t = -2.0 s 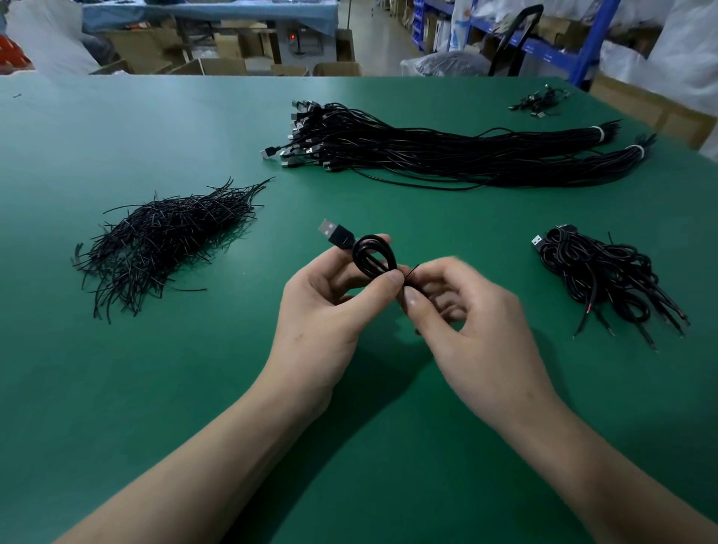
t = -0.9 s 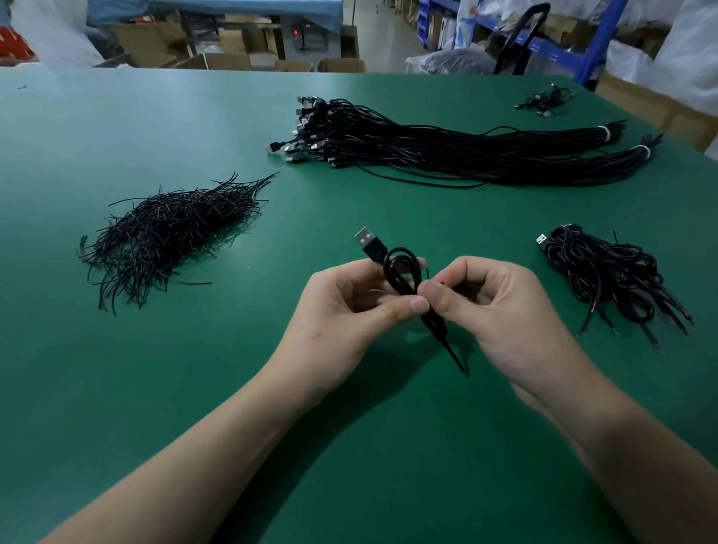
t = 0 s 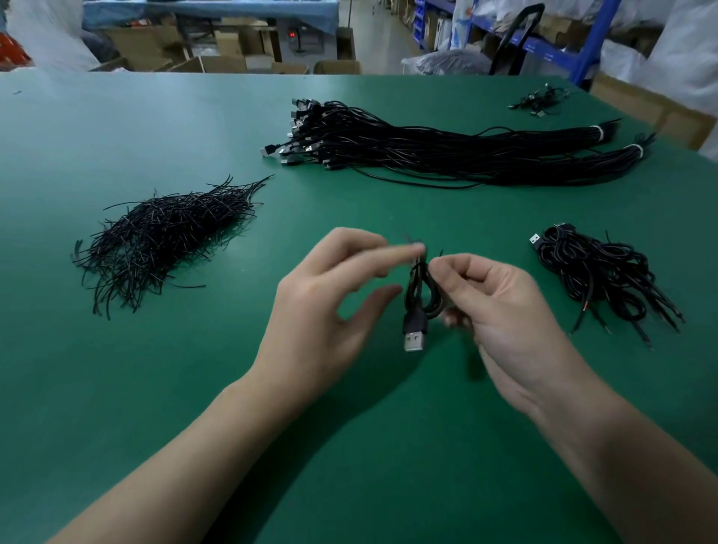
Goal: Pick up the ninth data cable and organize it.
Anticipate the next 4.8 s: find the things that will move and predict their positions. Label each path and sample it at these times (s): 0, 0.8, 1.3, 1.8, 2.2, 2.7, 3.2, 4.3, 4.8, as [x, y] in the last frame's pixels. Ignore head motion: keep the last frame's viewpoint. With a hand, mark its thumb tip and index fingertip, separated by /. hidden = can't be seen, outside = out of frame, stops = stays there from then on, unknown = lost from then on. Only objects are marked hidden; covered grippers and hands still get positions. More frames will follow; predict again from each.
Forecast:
black USB data cable: [421, 286] [431, 301] [415, 291] [415, 278] [426, 282] [406, 297] [427, 295] [403, 291] [400, 280]
black twist tie: [433, 260] [427, 274] [425, 270] [422, 273] [419, 275] [416, 277] hidden [416, 283] [413, 274]
left hand: [385, 272]/[408, 249] [404, 278]/[416, 271] [422, 287]/[427, 314] [414, 285]/[402, 269] [405, 277]/[405, 269] [410, 302]/[420, 276] [402, 282]/[419, 266] [412, 293]/[401, 295] [404, 275]/[399, 293]
right hand: [434, 265]/[422, 269] [421, 282]/[413, 294] [414, 275]/[420, 277] [415, 280]/[402, 281] [430, 268]/[417, 278] [405, 281]/[412, 289] [415, 295]/[414, 295] [414, 288]/[414, 300] [417, 277]/[407, 287]

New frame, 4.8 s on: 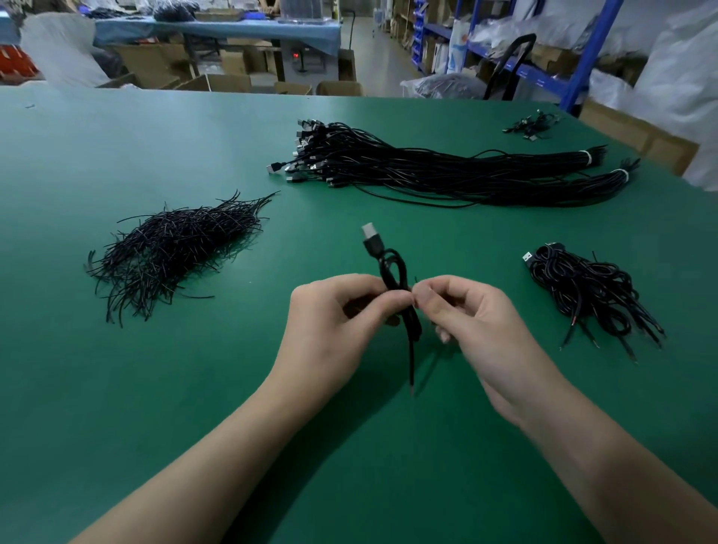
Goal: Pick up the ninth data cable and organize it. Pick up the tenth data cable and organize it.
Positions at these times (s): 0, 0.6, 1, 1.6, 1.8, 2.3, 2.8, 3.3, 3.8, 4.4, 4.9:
black USB data cable: [402, 294] [551, 233] [586, 273] hidden hidden hidden hidden hidden hidden hidden hidden
black USB data cable: hidden hidden hidden hidden hidden [430, 168] [405, 138] [358, 110] [416, 173] [366, 187] [428, 248]
left hand: [405, 290]/[401, 306] [385, 281]/[405, 288] [409, 259]/[399, 244] [390, 202]/[390, 196] [395, 201]/[389, 198] [421, 158]/[420, 156] [384, 128]/[385, 124] [277, 67]/[292, 84] [333, 213]/[345, 231] [348, 283]/[369, 294] [371, 297]/[343, 290]
right hand: [417, 291]/[408, 300] [538, 234]/[548, 250] [575, 252]/[603, 269] [454, 258]/[459, 262] [426, 258]/[430, 262] [393, 221]/[415, 190] [394, 199]/[411, 173] [395, 190]/[412, 168] [421, 147]/[393, 167] [374, 5]/[329, 46] [413, 239]/[370, 239]

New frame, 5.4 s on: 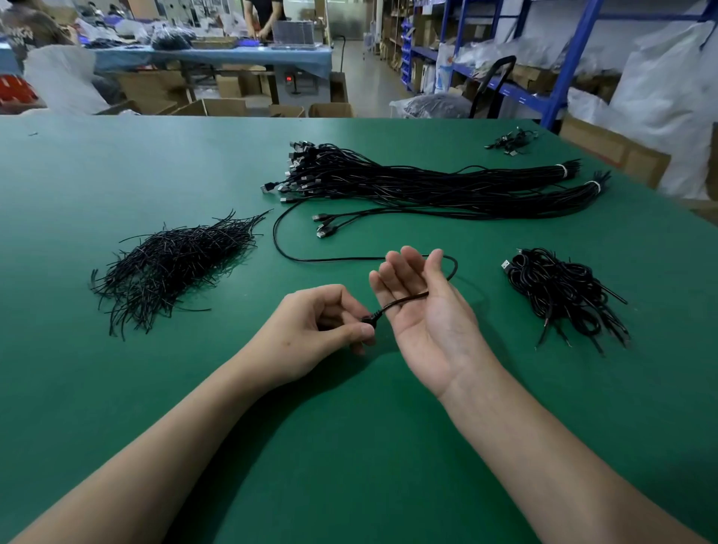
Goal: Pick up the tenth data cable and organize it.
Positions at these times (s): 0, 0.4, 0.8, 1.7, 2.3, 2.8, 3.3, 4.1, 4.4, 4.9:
black USB data cable: [415, 259] [399, 257] [374, 318] [388, 312] [397, 328] [395, 333] [418, 295] [396, 337] [394, 325] [426, 283]
left hand: [370, 329]/[360, 322] [353, 291]/[364, 293] [361, 314]/[369, 305] [375, 290]/[364, 285] [383, 311]/[375, 319] [375, 302]/[378, 307] [374, 303]/[386, 316] [380, 311]/[359, 308] [378, 291]/[383, 294] [404, 330]/[407, 332]
right hand: [431, 247]/[397, 254] [411, 245]/[396, 272] [353, 280]/[340, 333] [376, 284]/[381, 344] [382, 314]/[390, 359] [384, 317]/[375, 357] [416, 263]/[377, 269] [382, 315]/[359, 348] [394, 306]/[363, 326] [419, 266]/[395, 264]

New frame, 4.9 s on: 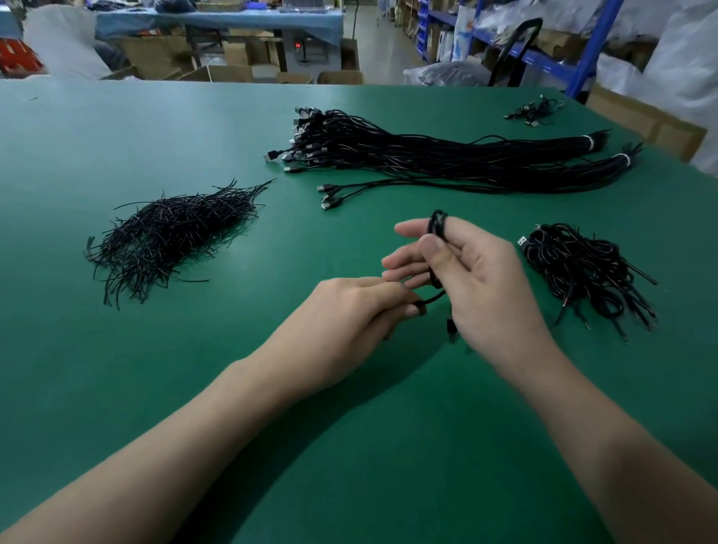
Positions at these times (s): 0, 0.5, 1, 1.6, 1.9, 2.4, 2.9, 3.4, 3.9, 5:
black USB data cable: [435, 256] [397, 287] [389, 303] [381, 304] [375, 313] [391, 320] [396, 320] [393, 324] [402, 321] [402, 289]
left hand: [410, 306]/[413, 308] [371, 276]/[362, 277] [383, 297]/[385, 289] [370, 299]/[371, 299] [366, 303]/[368, 298] [392, 307]/[392, 298] [394, 305]/[387, 302] [387, 317]/[382, 318] [403, 308]/[403, 307] [397, 289]/[412, 313]
right hand: [429, 236]/[402, 234] [395, 280]/[390, 310] [385, 305]/[376, 335] [386, 300]/[376, 284] [379, 307]/[374, 296] [393, 318]/[390, 304] [400, 314]/[397, 309] [396, 324]/[406, 320] [404, 329]/[411, 325] [398, 279]/[380, 276]

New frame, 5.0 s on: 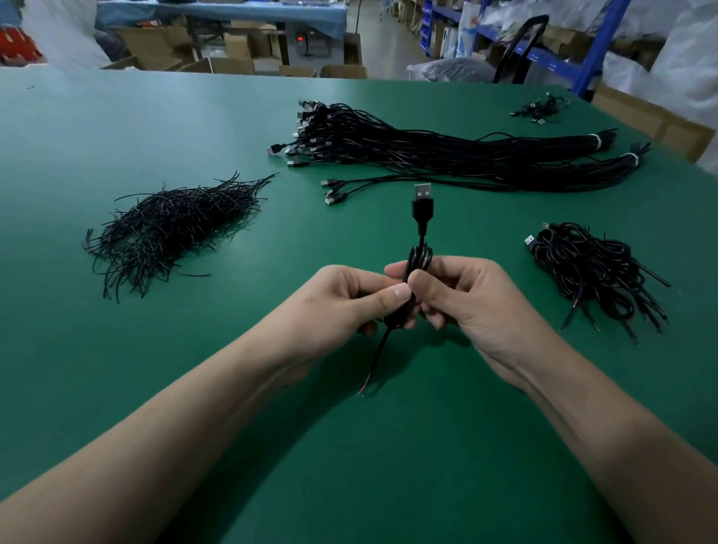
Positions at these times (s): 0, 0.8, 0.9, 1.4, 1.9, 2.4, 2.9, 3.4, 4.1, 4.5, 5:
black USB data cable: [411, 287] [419, 281] [419, 280] [417, 285] [410, 292] [415, 283] [405, 280] [395, 279] [403, 299] [403, 321] [373, 288]
black twist tie: [194, 275] [203, 276] [204, 276] [209, 276] [385, 283] [394, 277] [396, 273] [394, 271] [420, 302] [426, 332] [396, 291]
left hand: [405, 287]/[420, 311] [254, 250]/[261, 240] [211, 272]/[223, 258] [217, 265]/[221, 268] [372, 281]/[373, 290] [377, 264]/[389, 276] [392, 270]/[409, 273] [387, 268]/[398, 258] [409, 301]/[413, 271] [419, 325]/[419, 285] [389, 287]/[387, 256]
right hand: [407, 277]/[388, 274] [416, 265]/[402, 277] [416, 267]/[401, 280] [412, 267]/[398, 282] [410, 275]/[390, 287] [413, 265]/[396, 277] [405, 267]/[387, 271] [395, 266]/[384, 263] [410, 277]/[387, 291] [405, 288]/[402, 307] [405, 290]/[405, 301]

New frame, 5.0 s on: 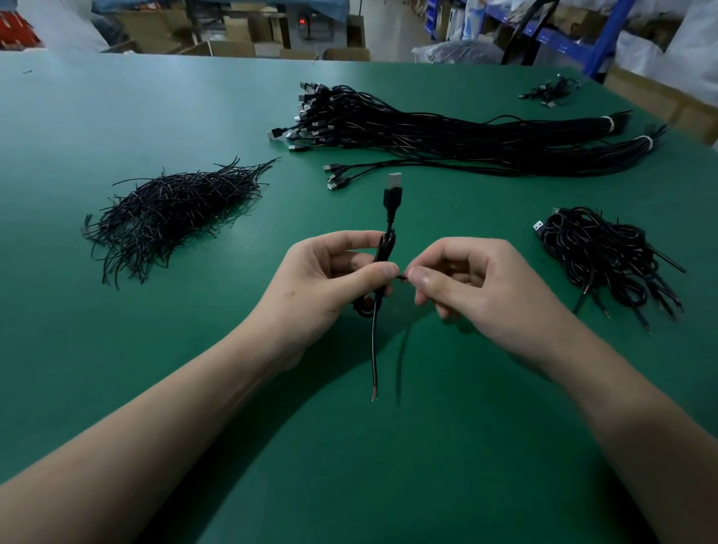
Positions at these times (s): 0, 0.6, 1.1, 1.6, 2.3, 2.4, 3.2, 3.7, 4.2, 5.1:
black USB data cable: [377, 274] [377, 278] [375, 267] [395, 289] [385, 272] [386, 272] [386, 268] [393, 268] [398, 269] [399, 265]
black twist tie: [401, 276] [397, 281] [395, 268] [411, 288] [400, 273] [400, 274] [404, 270] [405, 272] [409, 275] [406, 270]
left hand: [394, 272]/[391, 241] [397, 274]/[383, 248] [390, 260]/[376, 231] [411, 296]/[405, 257] [393, 270]/[397, 239] [393, 269]/[395, 238] [391, 265]/[389, 231] [393, 268]/[390, 258] [397, 267]/[401, 270] [388, 271]/[391, 271]
right hand: [410, 275]/[410, 286] [402, 281]/[415, 287] [419, 246]/[412, 261] [407, 287]/[405, 311] [403, 282]/[391, 292] [403, 286]/[390, 293] [408, 269]/[403, 286] [406, 273]/[406, 289] [410, 271]/[413, 285] [408, 269]/[399, 277]

